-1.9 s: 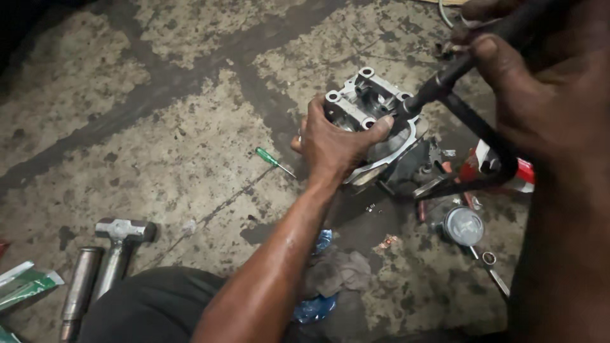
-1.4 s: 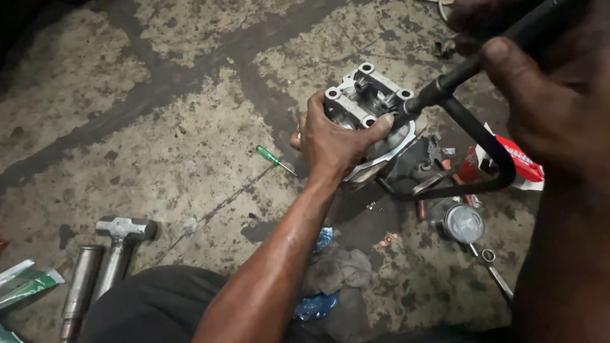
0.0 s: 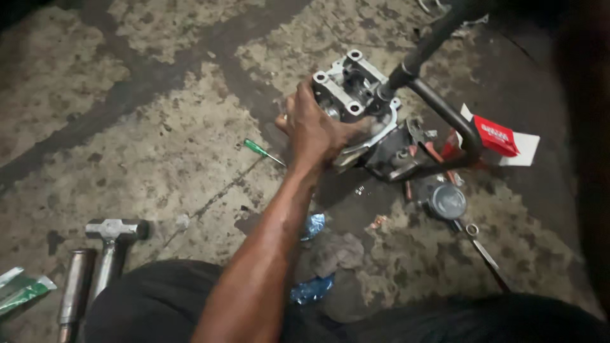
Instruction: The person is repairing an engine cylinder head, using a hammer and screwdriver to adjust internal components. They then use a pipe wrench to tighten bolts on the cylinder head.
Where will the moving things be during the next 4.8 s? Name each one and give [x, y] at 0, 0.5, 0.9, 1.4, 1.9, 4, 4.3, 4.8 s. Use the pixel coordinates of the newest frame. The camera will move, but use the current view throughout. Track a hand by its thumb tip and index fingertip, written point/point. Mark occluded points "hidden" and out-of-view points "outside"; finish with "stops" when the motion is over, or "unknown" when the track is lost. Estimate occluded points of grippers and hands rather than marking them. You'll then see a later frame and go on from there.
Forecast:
aluminium engine cylinder head: [355, 99] [354, 99] [365, 109] [360, 101] [362, 103] [360, 85] [361, 93] [341, 63]
C-frame valve spring compressor with T-handle: [410, 76] [409, 91] [419, 95] [428, 99] [438, 106] [458, 123] [451, 132] [440, 98]
left hand: [372, 126]/[310, 73] [368, 124]/[312, 66] [376, 138]/[315, 77] [381, 132]/[311, 73] [385, 135]/[315, 73] [373, 125]/[317, 62] [374, 128]/[322, 68] [355, 98]/[303, 40]
right hand: [490, 33]/outside [504, 73]/[547, 26] unknown

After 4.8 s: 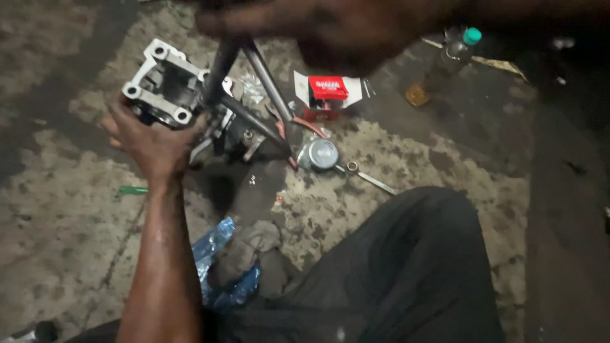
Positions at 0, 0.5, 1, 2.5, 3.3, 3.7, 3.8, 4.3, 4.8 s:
aluminium engine cylinder head: [172, 93] [190, 101] [192, 95] [190, 98] [191, 101] [186, 100] [186, 101] [192, 103] [183, 102]
C-frame valve spring compressor with T-handle: [217, 93] [247, 101] [244, 106] [231, 84] [229, 85] [243, 86] [236, 87] [245, 87] [230, 82]
left hand: [203, 116]/[122, 89] [220, 131]/[144, 98] [225, 127]/[148, 93] [223, 122]/[141, 95] [227, 123]/[146, 98] [225, 124]/[140, 102] [224, 124]/[140, 102] [226, 123]/[141, 103] [220, 121]/[134, 110]
right hand: [313, 51]/[347, 60] [278, 35]/outside [278, 91]/[357, 111] outside [303, 28]/outside [298, 9]/outside outside outside/[331, 33] [265, 20]/outside

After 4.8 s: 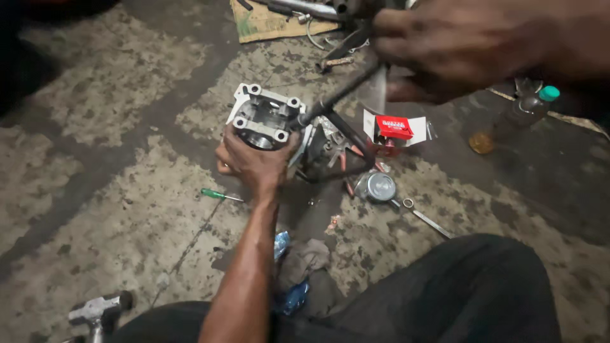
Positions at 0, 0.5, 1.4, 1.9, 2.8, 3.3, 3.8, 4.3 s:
aluminium engine cylinder head: [268, 120] [269, 120] [261, 144] [272, 139] [272, 144] [268, 146] [279, 147] [273, 146]
C-frame valve spring compressor with T-handle: [324, 109] [330, 106] [312, 110] [315, 106] [310, 113] [298, 111] [320, 116] [311, 114]
left hand: [295, 139]/[229, 122] [298, 137]/[233, 120] [259, 131]/[220, 135] [301, 131]/[277, 103] [293, 129]/[277, 111] [285, 128]/[272, 110] [301, 133]/[284, 107] [295, 131]/[278, 108]
right hand: [368, 63]/[382, 42] [383, 61]/[379, 25] [314, 64]/[357, 73] [297, 21]/[319, 31] [320, 212]/[317, 204] [319, 208]/[320, 203] [322, 210]/[317, 203] [325, 215]/[320, 207]

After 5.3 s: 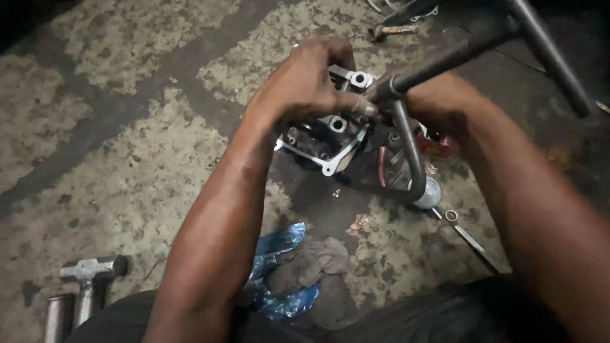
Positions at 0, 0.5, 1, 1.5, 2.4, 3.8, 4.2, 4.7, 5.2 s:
aluminium engine cylinder head: [328, 122] [323, 123] [321, 123] [326, 124] [328, 118] [342, 119] [330, 117] stops
C-frame valve spring compressor with T-handle: [396, 91] [392, 90] [386, 82] [390, 81] [397, 78] [395, 81] [352, 76] [383, 74] [390, 78]
left hand: [367, 117]/[345, 73] [363, 115]/[341, 72] [362, 111]/[337, 73] [365, 108]/[338, 75] [367, 104]/[343, 68] [377, 102]/[355, 67] [346, 93]/[336, 65] [366, 98]/[343, 68] [370, 102]/[346, 67]
right hand: [374, 98]/[369, 101] [369, 94]/[368, 82] [363, 101]/[358, 83] [361, 130]/[375, 117] [363, 135]/[364, 119] [387, 149]/[380, 113] [398, 128]/[398, 117] [366, 115]/[375, 89] [373, 98]/[373, 88]

